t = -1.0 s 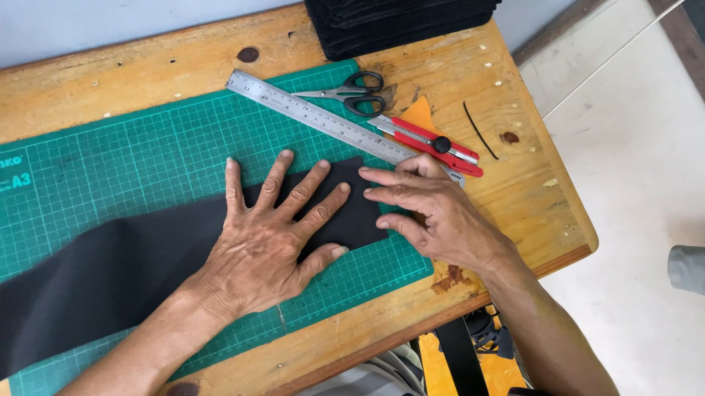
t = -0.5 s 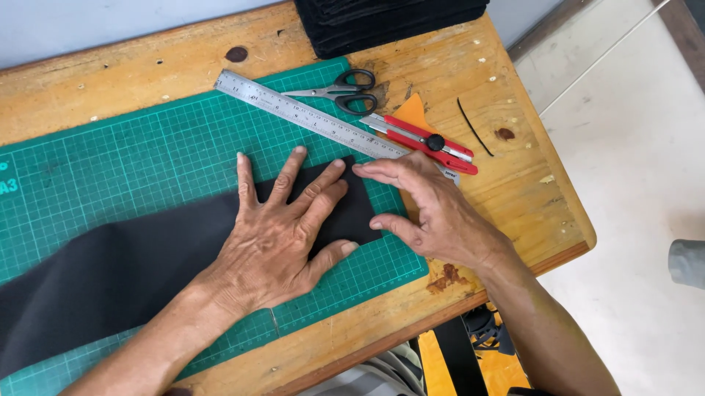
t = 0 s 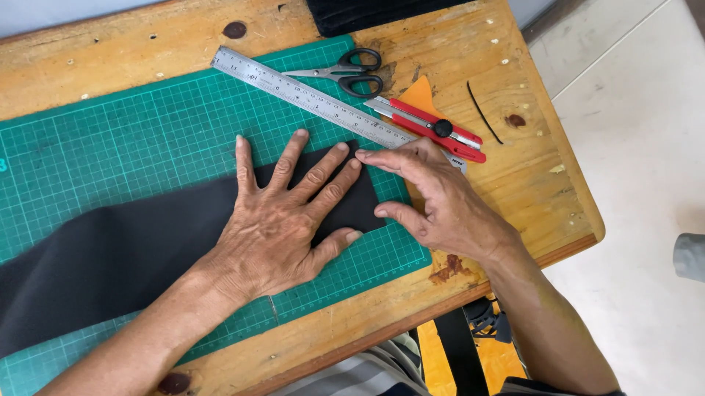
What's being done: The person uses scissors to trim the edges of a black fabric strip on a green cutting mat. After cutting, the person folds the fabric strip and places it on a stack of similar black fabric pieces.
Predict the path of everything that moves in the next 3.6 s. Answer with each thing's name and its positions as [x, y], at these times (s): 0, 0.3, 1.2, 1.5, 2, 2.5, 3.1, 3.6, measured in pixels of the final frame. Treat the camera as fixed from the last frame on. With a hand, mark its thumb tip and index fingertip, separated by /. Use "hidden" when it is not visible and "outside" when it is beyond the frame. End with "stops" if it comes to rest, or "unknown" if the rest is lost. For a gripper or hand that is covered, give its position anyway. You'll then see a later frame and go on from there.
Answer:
black fabric strip: [176, 239] [171, 238] [156, 245] [147, 253] [139, 256] [143, 258] [161, 249] [177, 250]
left hand: [358, 238]/[360, 161] [355, 237]/[357, 162] [331, 246]/[334, 171] [224, 281]/[229, 202] [134, 300]/[130, 224] [132, 306]/[129, 228] [148, 303]/[143, 223] [365, 218]/[355, 179]
right hand: [376, 211]/[362, 157] [379, 208]/[376, 146] [366, 217]/[354, 183] [366, 215]/[352, 183] [371, 216]/[352, 178] [368, 213]/[351, 179] [366, 216]/[353, 178] [371, 217]/[358, 178]

